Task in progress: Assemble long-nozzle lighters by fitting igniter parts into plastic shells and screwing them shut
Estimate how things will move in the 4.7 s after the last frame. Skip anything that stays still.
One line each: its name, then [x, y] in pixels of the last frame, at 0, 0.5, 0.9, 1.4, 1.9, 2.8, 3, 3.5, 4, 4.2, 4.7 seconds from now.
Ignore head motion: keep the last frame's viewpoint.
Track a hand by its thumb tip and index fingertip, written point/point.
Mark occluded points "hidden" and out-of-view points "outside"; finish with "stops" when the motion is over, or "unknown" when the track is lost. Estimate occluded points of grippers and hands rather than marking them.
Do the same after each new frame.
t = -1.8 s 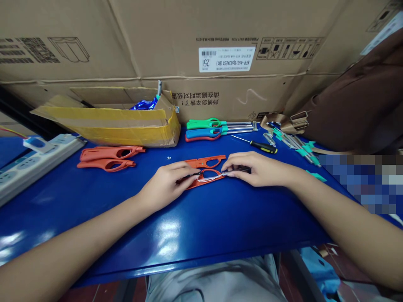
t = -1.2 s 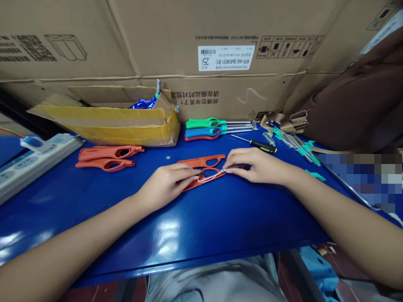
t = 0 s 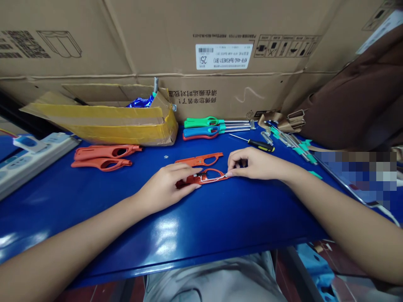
orange lighter shell half with wires and metal nozzle: [203, 178] [201, 179] [200, 181] [201, 182] [201, 184] stops
left hand: [201, 185]/[206, 172] [199, 185]/[203, 174] [200, 186]/[204, 178] stops
right hand: [226, 177]/[231, 176] [223, 179]/[217, 174] [219, 182]/[218, 180] [218, 182]/[219, 181] [217, 183]/[216, 183] [218, 185]/[216, 185] [217, 185]/[215, 185] [216, 187]/[217, 185] [215, 187]/[215, 185] [216, 186]/[215, 186] [211, 190]/[216, 185]

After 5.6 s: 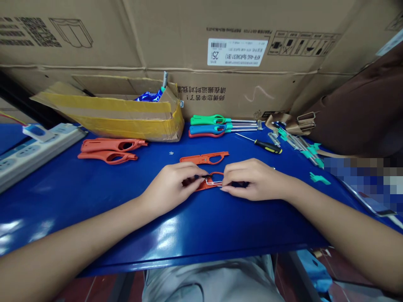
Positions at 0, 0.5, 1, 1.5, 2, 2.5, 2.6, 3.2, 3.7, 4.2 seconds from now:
left hand: [203, 179]/[209, 177] [203, 180]/[209, 176] [203, 179]/[211, 178] [207, 183]/[214, 182] [207, 187]/[212, 179] [208, 189]/[212, 181] [209, 189]/[212, 182] [209, 189]/[213, 183] [209, 190]/[213, 186] [204, 188]/[210, 183]
right hand: [224, 190]/[224, 192] [236, 179]/[237, 180] [230, 182]/[231, 179] [218, 185]/[212, 181] [220, 179]/[212, 179] [221, 182]/[211, 182] [221, 183]/[212, 182] [222, 182]/[214, 184] [223, 184]/[214, 185] [260, 146]/[258, 146]

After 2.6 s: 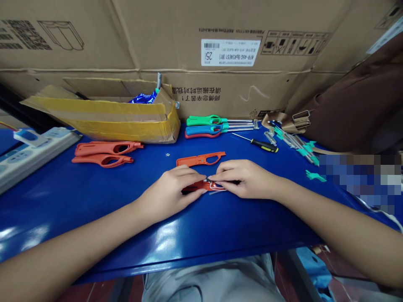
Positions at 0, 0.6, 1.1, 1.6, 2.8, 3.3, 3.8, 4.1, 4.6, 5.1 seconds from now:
green plastic trigger: [315, 176] [315, 176] [315, 176] hidden [322, 178] [277, 162] [266, 150] [266, 151] [218, 179] [210, 179]
left hand: [206, 190]/[209, 183] [206, 190]/[210, 184] [206, 191]/[210, 187] [201, 190]/[207, 184] [198, 188]/[207, 179] [199, 188]/[209, 179] [197, 191]/[209, 180] [197, 191]/[210, 180] [206, 186]/[211, 173] [205, 183]/[205, 183]
right hand: [218, 183]/[209, 183] [219, 183]/[211, 185] [219, 185]/[211, 186] [256, 145]/[254, 146] [304, 175]/[310, 171] [263, 157]/[269, 157] [260, 145]/[260, 148] [263, 158]/[262, 152] [221, 176]/[213, 177] [217, 185]/[216, 186]

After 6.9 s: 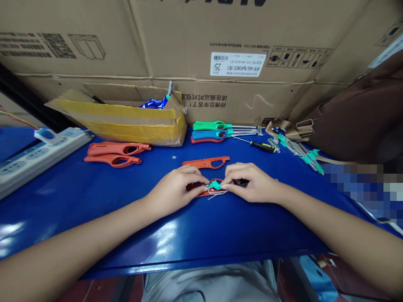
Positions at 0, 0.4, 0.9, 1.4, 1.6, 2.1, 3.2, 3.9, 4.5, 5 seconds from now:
left hand: [206, 187]/[210, 185] [203, 188]/[211, 185] [203, 188]/[210, 187] [202, 189]/[210, 187] [203, 188]/[210, 186] [205, 190]/[218, 187] [206, 198]/[215, 196] [205, 199]/[218, 193] [213, 195]/[218, 194] [213, 195]/[221, 192]
right hand: [223, 187]/[223, 191] [222, 189]/[222, 192] [223, 190]/[221, 194] [222, 188]/[221, 193] [223, 190]/[220, 195] [226, 190]/[225, 196] [222, 199]/[218, 201] [241, 206]/[242, 206] [228, 194]/[229, 193] [227, 196]/[224, 197]

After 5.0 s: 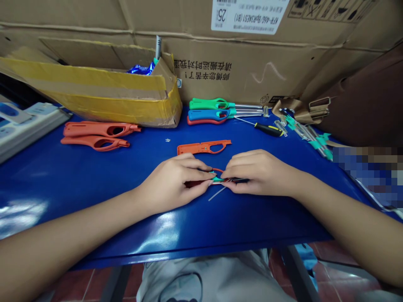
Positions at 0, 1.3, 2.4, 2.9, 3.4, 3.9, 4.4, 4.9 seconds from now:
left hand: [210, 182]/[220, 180] [206, 182]/[213, 179] [209, 183]/[214, 184] [208, 182]/[214, 183] [207, 182]/[217, 181] [199, 171]/[200, 172] [199, 183]/[207, 173] [209, 168]/[211, 147]
right hand: [227, 185]/[223, 184] [228, 181]/[224, 186] [226, 179]/[225, 183] [227, 179]/[226, 183] [229, 166]/[234, 173] [283, 127]/[282, 115] [288, 130]/[288, 128] [226, 161]/[225, 159]

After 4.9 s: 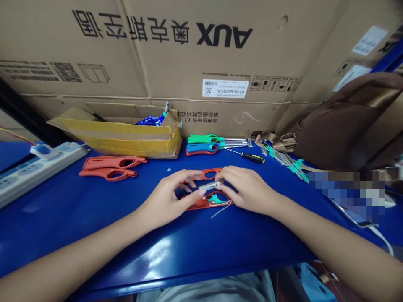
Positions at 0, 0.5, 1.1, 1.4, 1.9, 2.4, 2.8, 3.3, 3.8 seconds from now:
small clear lighter gas tank: [210, 186] [206, 194] [204, 200] [206, 201] [203, 190] [204, 192] stops
left hand: [204, 193]/[205, 175] [203, 198]/[212, 193] [202, 198]/[212, 204] [202, 198]/[211, 201] [200, 189]/[207, 188] [202, 192]/[208, 191] [203, 192]/[209, 192] stops
right hand: [218, 186]/[218, 185] [216, 198]/[212, 192] [219, 204]/[216, 198] [221, 221]/[217, 216] [219, 205]/[221, 205] [215, 195]/[218, 197] stops

